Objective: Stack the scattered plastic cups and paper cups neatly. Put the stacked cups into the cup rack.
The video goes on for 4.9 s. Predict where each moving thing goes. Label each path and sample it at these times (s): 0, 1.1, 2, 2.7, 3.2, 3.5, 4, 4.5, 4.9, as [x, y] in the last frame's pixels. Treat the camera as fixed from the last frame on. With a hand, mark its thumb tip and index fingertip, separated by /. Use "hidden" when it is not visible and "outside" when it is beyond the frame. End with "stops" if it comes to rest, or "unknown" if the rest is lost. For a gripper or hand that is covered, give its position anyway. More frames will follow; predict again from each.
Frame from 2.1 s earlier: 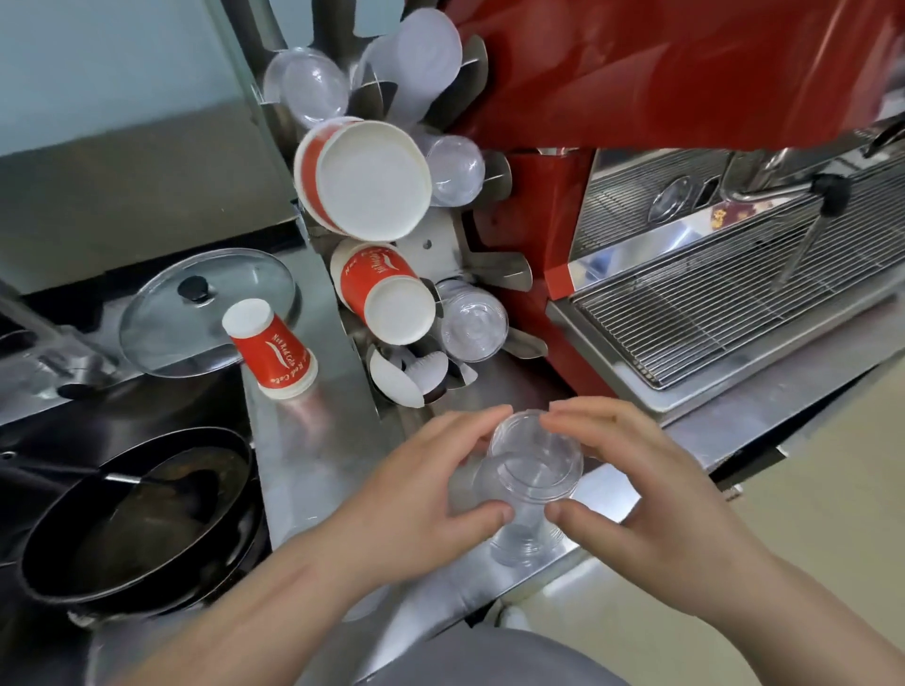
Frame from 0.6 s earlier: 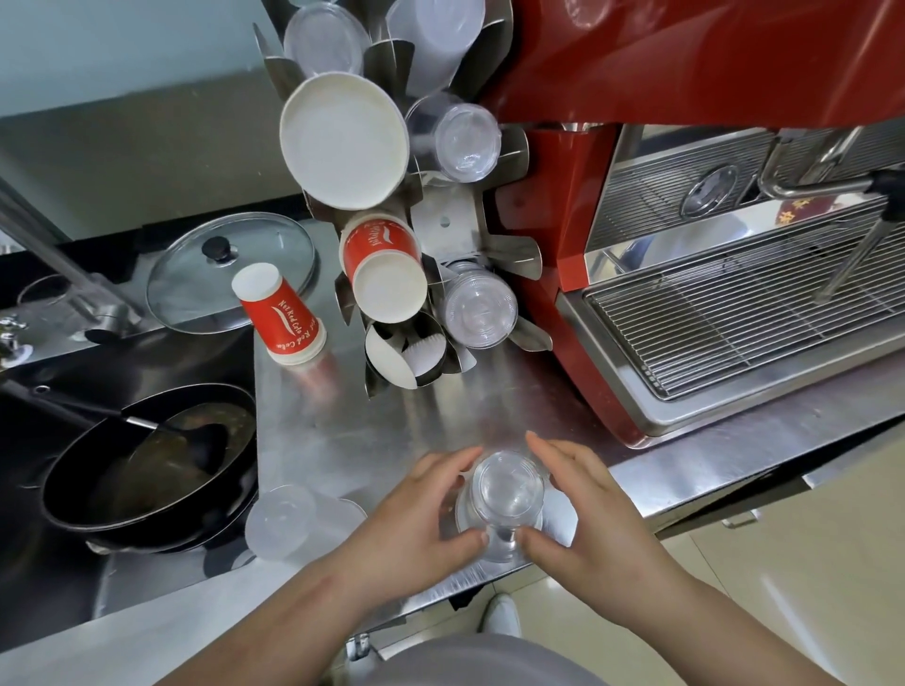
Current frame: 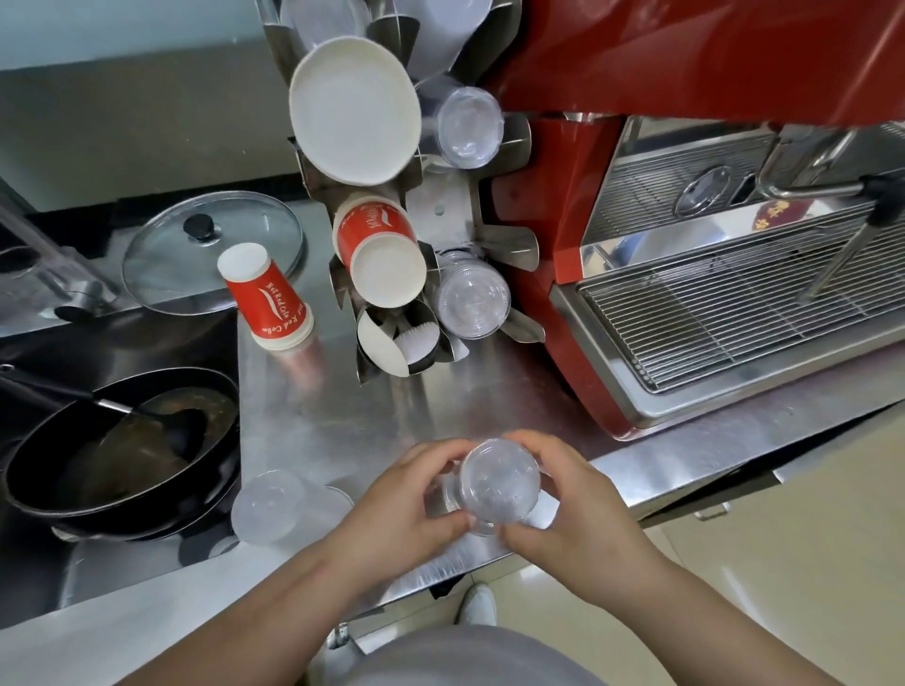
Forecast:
clear plastic cup stack: [492, 485] [892, 69] [521, 23] [488, 38] [467, 69] [461, 88] [459, 109] [460, 101] [445, 86]
left hand: [474, 519]/[483, 447] [702, 208]/outside [473, 37]/outside [457, 47]/outside [430, 66]/[489, 17] [435, 71]/[460, 65] [439, 73]/[449, 88] [416, 16]/[445, 45] outside/[348, 6]

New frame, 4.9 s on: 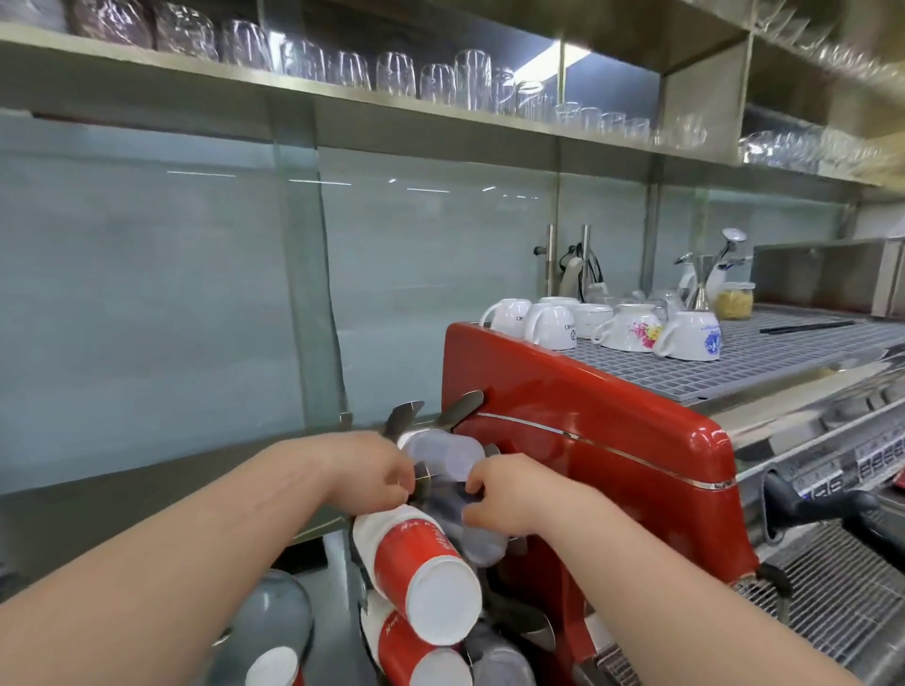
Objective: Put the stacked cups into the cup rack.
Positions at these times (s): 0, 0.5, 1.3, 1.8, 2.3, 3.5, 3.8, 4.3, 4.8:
short stack of red paper cups: [276, 670] [276, 670] outside outside outside outside outside outside outside
left hand: [405, 491]/[413, 497] [224, 596]/[249, 574] outside outside outside outside outside outside/[405, 670] outside/[400, 642]
right hand: [467, 506]/[472, 493] [337, 536]/[341, 510] outside/[234, 643] outside/[261, 642] outside/[250, 682] outside outside outside outside/[451, 684]

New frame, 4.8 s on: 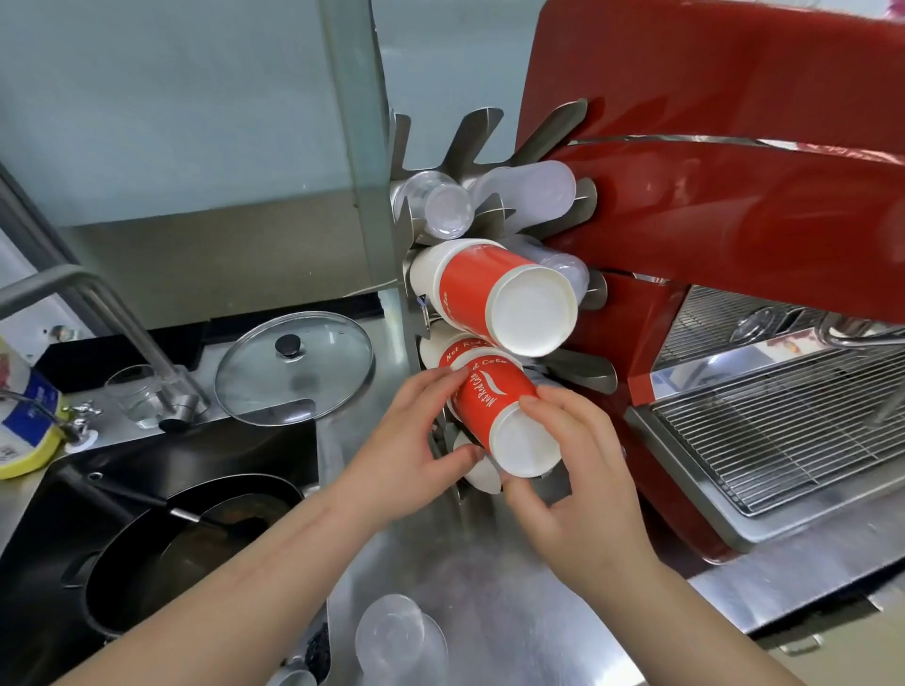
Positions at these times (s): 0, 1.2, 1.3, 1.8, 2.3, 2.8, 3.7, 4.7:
short stack of red paper cups: [502, 410] [495, 388] [494, 385] [493, 389] [484, 386] [484, 386] [484, 386] hidden
frosted plastic cup: [400, 644] [400, 644] [400, 644] [400, 644] [400, 644] [400, 644] [389, 621] outside
left hand: [478, 446]/[465, 364] [466, 436]/[457, 357] [470, 434]/[456, 357] [462, 438]/[453, 364] [412, 473]/[434, 443] [338, 681]/[363, 565] [370, 673]/[378, 594] [166, 15]/outside
right hand: [510, 468]/[524, 396] [491, 437]/[517, 366] [489, 432]/[511, 361] [499, 437]/[509, 364] [512, 500]/[506, 470] [423, 669]/[410, 560] [364, 656]/[356, 569] outside

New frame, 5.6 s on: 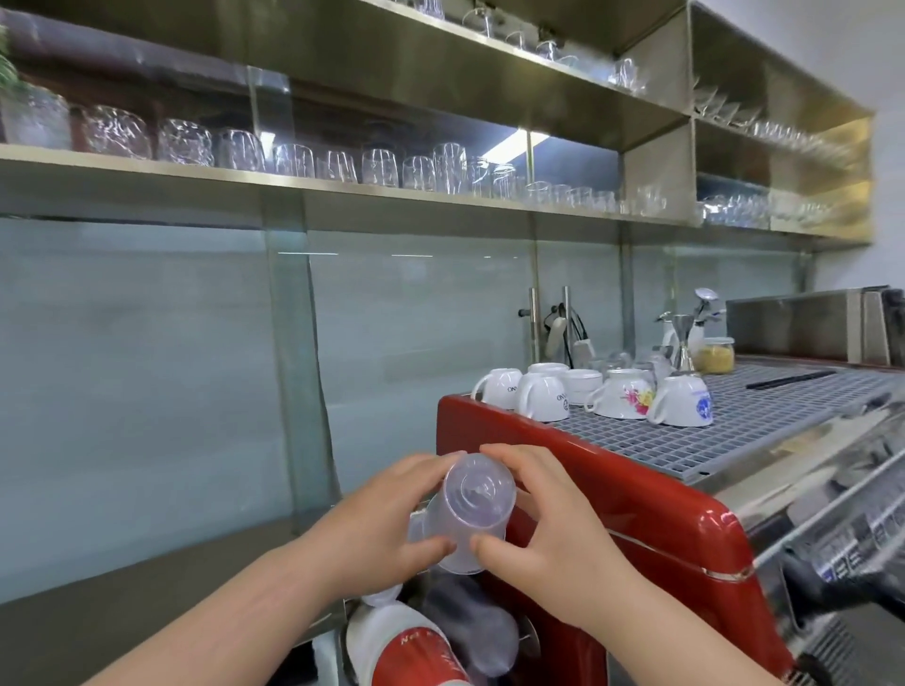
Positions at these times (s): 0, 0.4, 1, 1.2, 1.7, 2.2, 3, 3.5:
frosted plastic cup: [471, 509] [481, 527] [469, 528] [470, 524] [472, 538] [465, 535] [457, 539] [449, 539]
left hand: [457, 532]/[479, 454] [461, 544]/[476, 469] [440, 544]/[461, 478] [446, 541]/[463, 474] [455, 556]/[472, 492] [451, 555]/[466, 493] [444, 558]/[450, 507] [444, 559]/[450, 518]
right hand: [480, 541]/[472, 452] [488, 557]/[482, 481] [474, 555]/[468, 492] [475, 550]/[469, 488] [479, 564]/[477, 503] [469, 563]/[469, 501] [468, 560]/[464, 506] [463, 558]/[465, 501]

